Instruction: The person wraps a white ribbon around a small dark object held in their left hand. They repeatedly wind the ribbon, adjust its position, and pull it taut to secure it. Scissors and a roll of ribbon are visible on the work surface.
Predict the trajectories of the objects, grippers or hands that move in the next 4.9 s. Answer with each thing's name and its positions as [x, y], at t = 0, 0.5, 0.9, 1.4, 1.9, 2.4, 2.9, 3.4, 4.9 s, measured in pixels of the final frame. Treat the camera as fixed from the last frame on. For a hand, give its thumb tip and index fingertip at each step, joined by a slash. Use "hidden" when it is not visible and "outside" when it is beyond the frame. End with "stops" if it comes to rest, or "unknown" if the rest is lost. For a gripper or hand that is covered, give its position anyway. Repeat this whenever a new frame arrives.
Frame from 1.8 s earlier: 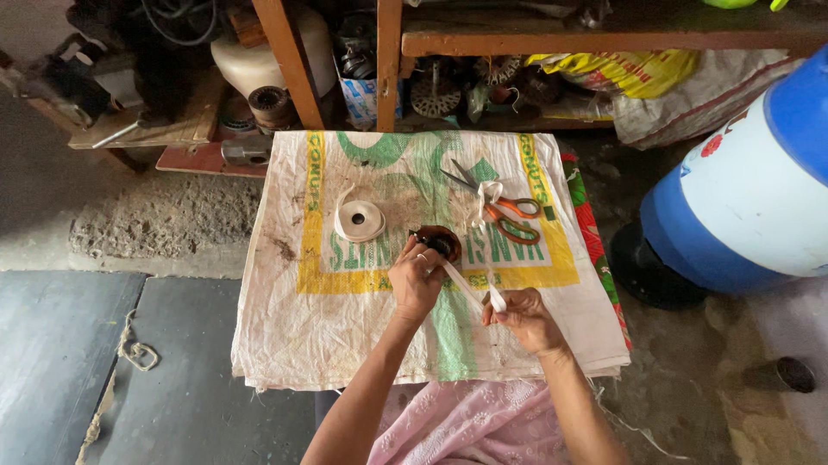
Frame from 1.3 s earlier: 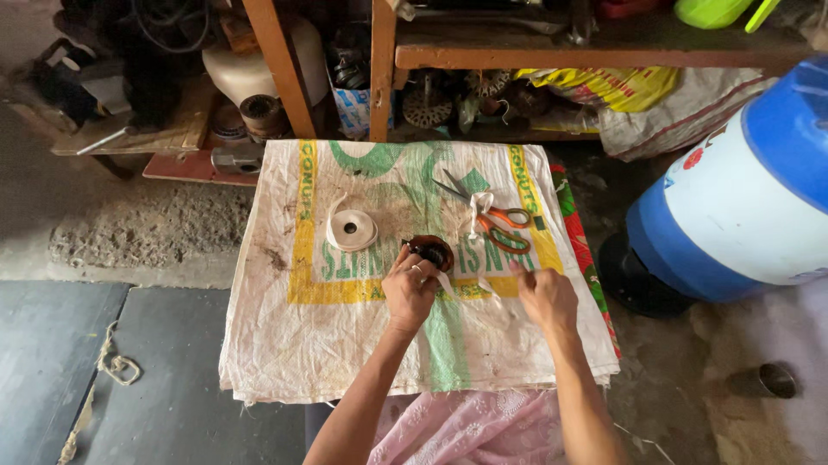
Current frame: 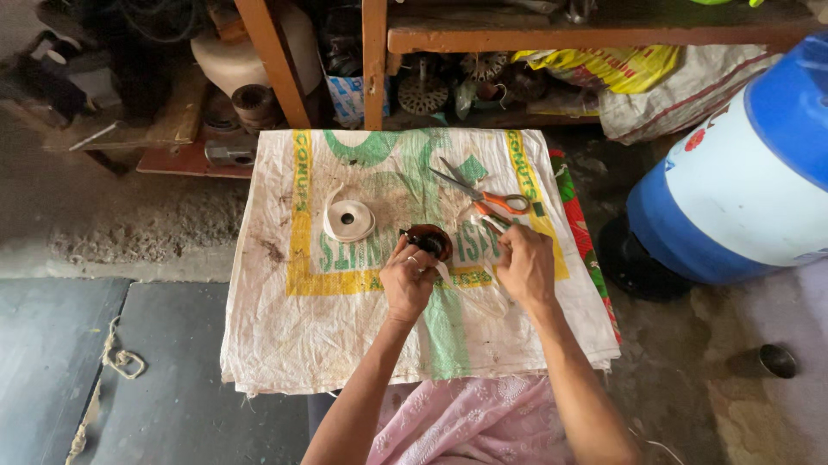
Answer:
strip of white ribbon: [476, 274] [454, 287] [460, 295] [445, 287] [443, 289] [439, 278] [441, 276] [440, 282] [444, 275]
right hand: [505, 247]/[508, 244] [435, 320]/[438, 311] [465, 290]/[467, 289] [445, 281]/[446, 277] [446, 278]/[447, 276] [443, 286]/[443, 277] [446, 289]/[443, 281] [447, 277]/[450, 270] [429, 240]/[422, 234]

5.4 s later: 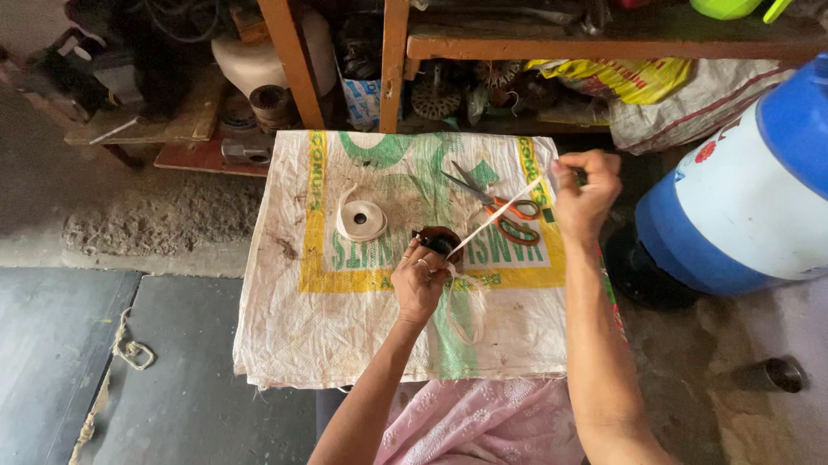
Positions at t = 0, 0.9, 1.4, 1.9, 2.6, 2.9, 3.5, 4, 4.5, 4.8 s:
strip of white ribbon: [486, 223] [453, 263] [505, 202] [464, 240] [458, 255] stops
right hand: [555, 165]/[564, 167] [467, 246]/[464, 242] [567, 153]/[570, 152] [461, 290]/[463, 275] [464, 276]/[471, 280] [460, 279]/[474, 293] [451, 279]/[464, 279] [449, 287]/[453, 282] [449, 287]/[459, 279] [454, 282]/[458, 278]

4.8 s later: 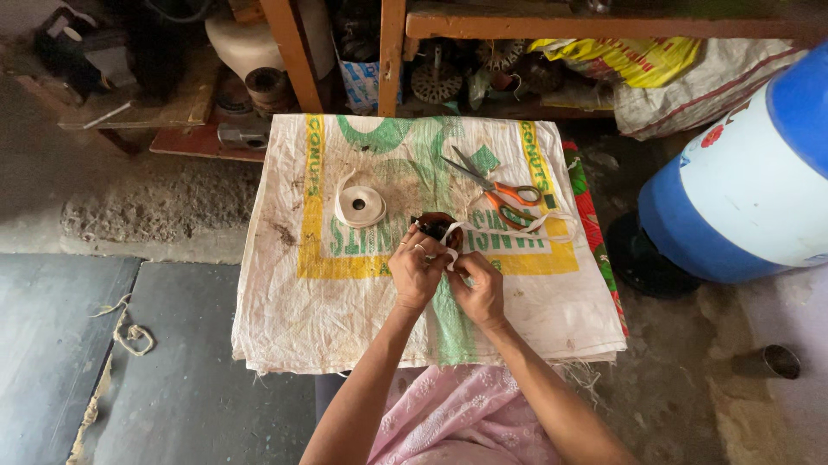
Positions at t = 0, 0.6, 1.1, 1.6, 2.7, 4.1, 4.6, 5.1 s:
right hand: [452, 270]/[456, 265] [445, 272]/[460, 272] [449, 271]/[457, 268] [455, 267]/[461, 266] [448, 242]/[442, 238] [462, 269]/[463, 263] [452, 266]/[457, 264] [446, 280]/[464, 275]

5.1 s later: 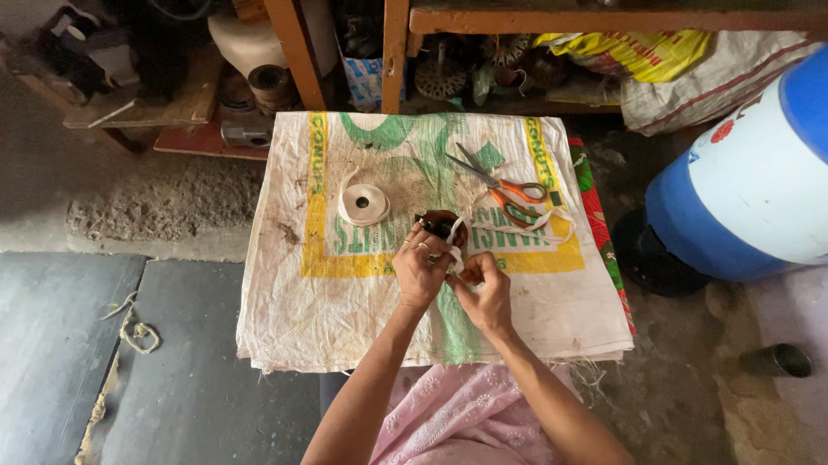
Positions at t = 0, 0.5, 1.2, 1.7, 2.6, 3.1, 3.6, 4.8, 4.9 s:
strip of white ribbon: [455, 236] [457, 239] [456, 239] [457, 239] [462, 253] [462, 252] [452, 241] [453, 227] [452, 226]
right hand: [452, 278]/[470, 273] [456, 268]/[465, 272] [452, 266]/[459, 264] [459, 261]/[464, 270] [454, 236]/[450, 226] [462, 235]/[455, 237] [443, 233]/[450, 229] [445, 212]/[458, 211] [445, 218]/[458, 214]

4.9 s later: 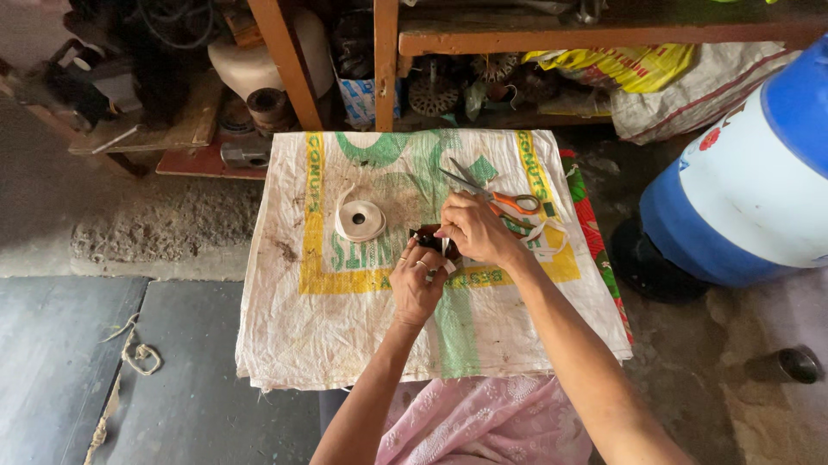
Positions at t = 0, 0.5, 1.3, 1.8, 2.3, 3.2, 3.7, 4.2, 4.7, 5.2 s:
left hand: [443, 267]/[441, 261] [440, 268]/[441, 263] [442, 270]/[439, 264] [442, 271]/[440, 264] [441, 266]/[440, 261] [442, 268]/[446, 261] [441, 268]/[444, 262] [444, 268]/[443, 261] [436, 264]/[441, 266] [430, 249]/[420, 226]
right hand: [438, 233]/[451, 229] [443, 237]/[448, 229] [437, 248]/[451, 242] [436, 237]/[440, 237] [426, 235]/[440, 233] [424, 227]/[439, 228] [424, 221]/[440, 227] [424, 222]/[441, 226] [424, 220]/[440, 227] [424, 234]/[435, 227]

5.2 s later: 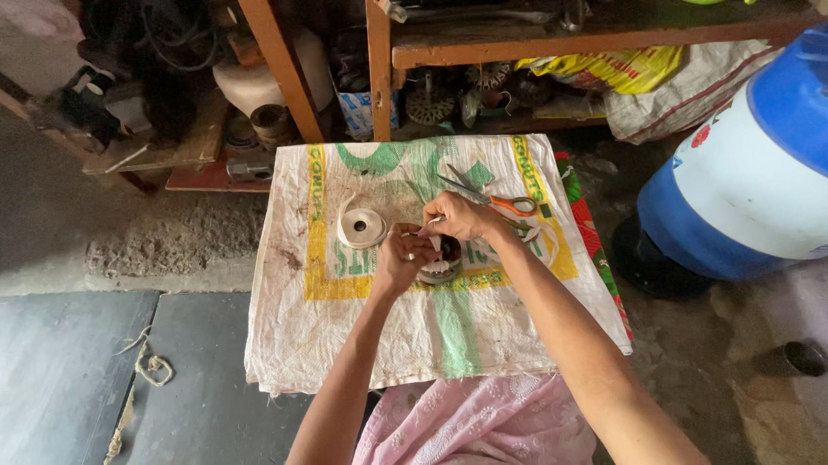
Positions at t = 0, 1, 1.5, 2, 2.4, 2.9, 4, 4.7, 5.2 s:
strip of white ribbon: [435, 238] [431, 252] [435, 259] [435, 250] [435, 250] [436, 246] [439, 236] [433, 237] [432, 233]
left hand: [428, 253]/[417, 231] [425, 232]/[418, 235] [425, 229]/[417, 233] [420, 228]/[415, 231] [420, 228]/[415, 231] [426, 224]/[419, 230] [444, 259]/[433, 253] [435, 244]/[406, 221] [436, 238]/[409, 216]
right hand: [421, 238]/[432, 231] [429, 257]/[438, 251] [437, 256]/[446, 251] [440, 257]/[441, 246] [443, 261]/[438, 249] [440, 252]/[441, 246] [437, 244]/[441, 248] [438, 258]/[435, 243] [435, 259]/[440, 253]

